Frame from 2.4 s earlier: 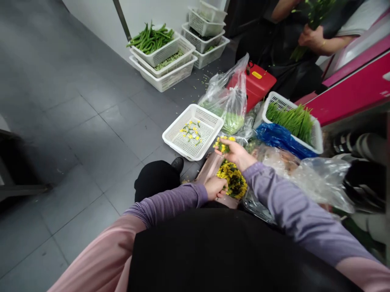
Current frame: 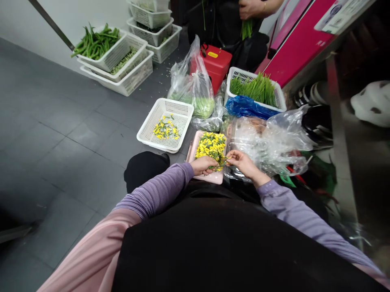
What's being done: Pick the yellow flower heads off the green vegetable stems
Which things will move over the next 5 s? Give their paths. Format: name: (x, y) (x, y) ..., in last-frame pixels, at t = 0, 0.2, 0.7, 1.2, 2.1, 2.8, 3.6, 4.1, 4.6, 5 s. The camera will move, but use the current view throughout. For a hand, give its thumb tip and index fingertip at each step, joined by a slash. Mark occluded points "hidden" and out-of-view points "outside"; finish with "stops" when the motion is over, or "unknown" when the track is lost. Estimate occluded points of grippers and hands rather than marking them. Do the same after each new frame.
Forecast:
handful of yellow flower buds: (227, 160) (226, 160) (219, 166) (219, 167) (221, 163) (218, 168) (221, 165) (221, 163) (217, 168) (224, 163)
left hand: (221, 165)/(218, 167) (221, 170)/(219, 171) (217, 167)/(215, 170) (215, 160)/(213, 161) (218, 168)/(214, 169) (212, 162)/(210, 161) (217, 169)/(215, 171) (217, 168)/(216, 169) (213, 163)/(211, 162) (214, 165)/(211, 165)
right hand: (226, 160)/(228, 157) (225, 161)/(227, 159) (219, 169)/(218, 169) (221, 167)/(219, 168) (219, 167)/(220, 168) (218, 171)/(215, 170) (220, 168)/(220, 168) (218, 167)/(219, 167) (219, 170)/(219, 172) (220, 166)/(219, 166)

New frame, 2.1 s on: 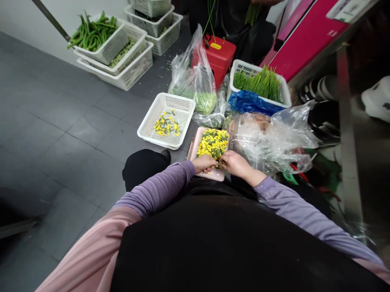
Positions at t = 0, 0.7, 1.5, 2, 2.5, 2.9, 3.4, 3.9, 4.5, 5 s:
handful of yellow flower buds: (223, 161) (220, 165) (223, 162) (223, 161) (218, 165) (226, 161) (223, 163) (233, 161) (227, 160) (223, 162)
left hand: (220, 165)/(216, 166) (214, 159)/(212, 158) (219, 166)/(217, 168) (219, 166)/(218, 166) (215, 160)/(213, 160) (215, 162)/(213, 162) (217, 164)/(213, 164) (216, 162)/(212, 162) (215, 164)/(214, 164) (219, 166)/(217, 166)
right hand: (221, 164)/(221, 165) (219, 168)/(217, 167) (222, 165)/(222, 165) (221, 164)/(221, 164) (220, 167)/(220, 169) (222, 164)/(221, 163) (219, 163)/(218, 164) (228, 157)/(229, 158) (223, 165)/(224, 165) (222, 165)/(225, 164)

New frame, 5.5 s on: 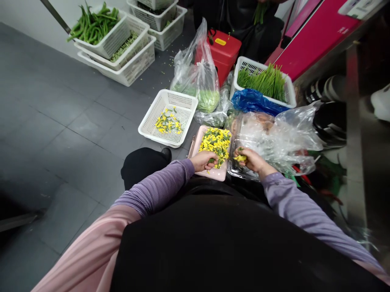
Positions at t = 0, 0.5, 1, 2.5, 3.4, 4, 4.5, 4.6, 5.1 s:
handful of yellow flower buds: (240, 157) (222, 161) (228, 154) (227, 156) (240, 160) (241, 161) (239, 164) (242, 160) (241, 158)
left hand: (218, 160)/(216, 160) (218, 160)/(216, 160) (218, 162)/(216, 160) (220, 161)/(217, 160) (226, 165)/(222, 165) (225, 163)/(225, 167) (223, 162)/(222, 163) (221, 159)/(220, 160) (217, 159)/(217, 159)
right hand: (238, 153)/(236, 154) (224, 163)/(223, 165) (224, 157)/(223, 157) (224, 158)/(225, 156) (231, 162)/(233, 160) (232, 159)/(235, 158) (234, 156)/(236, 156) (241, 155)/(241, 154) (241, 156)/(241, 153)

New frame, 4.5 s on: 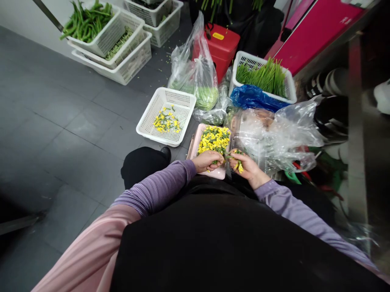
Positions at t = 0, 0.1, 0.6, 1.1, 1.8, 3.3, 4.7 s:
handful of yellow flower buds: (238, 162) (242, 158) (240, 156) (204, 123) (166, 120) stops
handful of yellow flower buds: hidden hidden hidden hidden hidden (256, 148) (274, 138)
left hand: (222, 161)/(221, 162) (220, 157)/(219, 158) (216, 158)/(216, 158) (214, 162)/(213, 162) (216, 158)/(215, 157) (228, 153)/(227, 153) (263, 147)/(255, 145)
right hand: (233, 155)/(235, 154) (240, 153)/(240, 152) (240, 154)/(240, 151) (197, 115)/(195, 114) (228, 162)/(226, 164) (259, 146)/(260, 144) (276, 133)/(276, 137)

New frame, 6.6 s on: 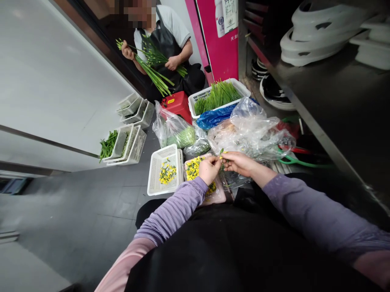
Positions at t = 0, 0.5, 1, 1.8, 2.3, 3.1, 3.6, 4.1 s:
handful of yellow flower buds: (222, 156) (224, 159) (231, 151) (233, 162) (223, 163) (232, 152) (231, 153) (241, 152)
left hand: (221, 161)/(222, 163) (220, 158)/(219, 163) (218, 171)/(221, 170) (209, 178)/(210, 178) (221, 164)/(219, 163) (223, 158)/(222, 160) (226, 157)/(225, 160) (214, 171)/(215, 171)
right hand: (222, 156)/(223, 156) (228, 162)/(226, 165) (229, 155)/(227, 154) (224, 160)/(220, 157) (218, 160)/(222, 162) (225, 152)/(227, 152) (227, 156)/(227, 154) (233, 143)/(237, 146)

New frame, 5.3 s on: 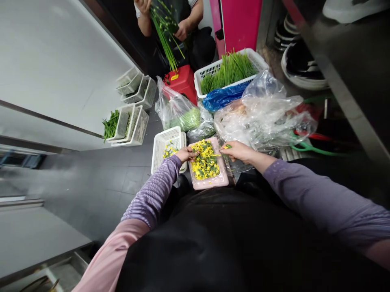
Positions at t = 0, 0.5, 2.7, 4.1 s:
handful of yellow flower buds: (227, 147) (222, 149) (237, 135) (235, 142)
bunch of green stems with yellow flowers: (194, 152) (208, 146) (223, 140) (226, 139)
left hand: (200, 155)/(196, 154) (214, 148)/(210, 150) (228, 145)/(226, 143) (231, 143)/(228, 144)
right hand: (220, 152)/(221, 152) (213, 152)/(216, 155) (231, 133)/(234, 136) (232, 146)/(233, 148)

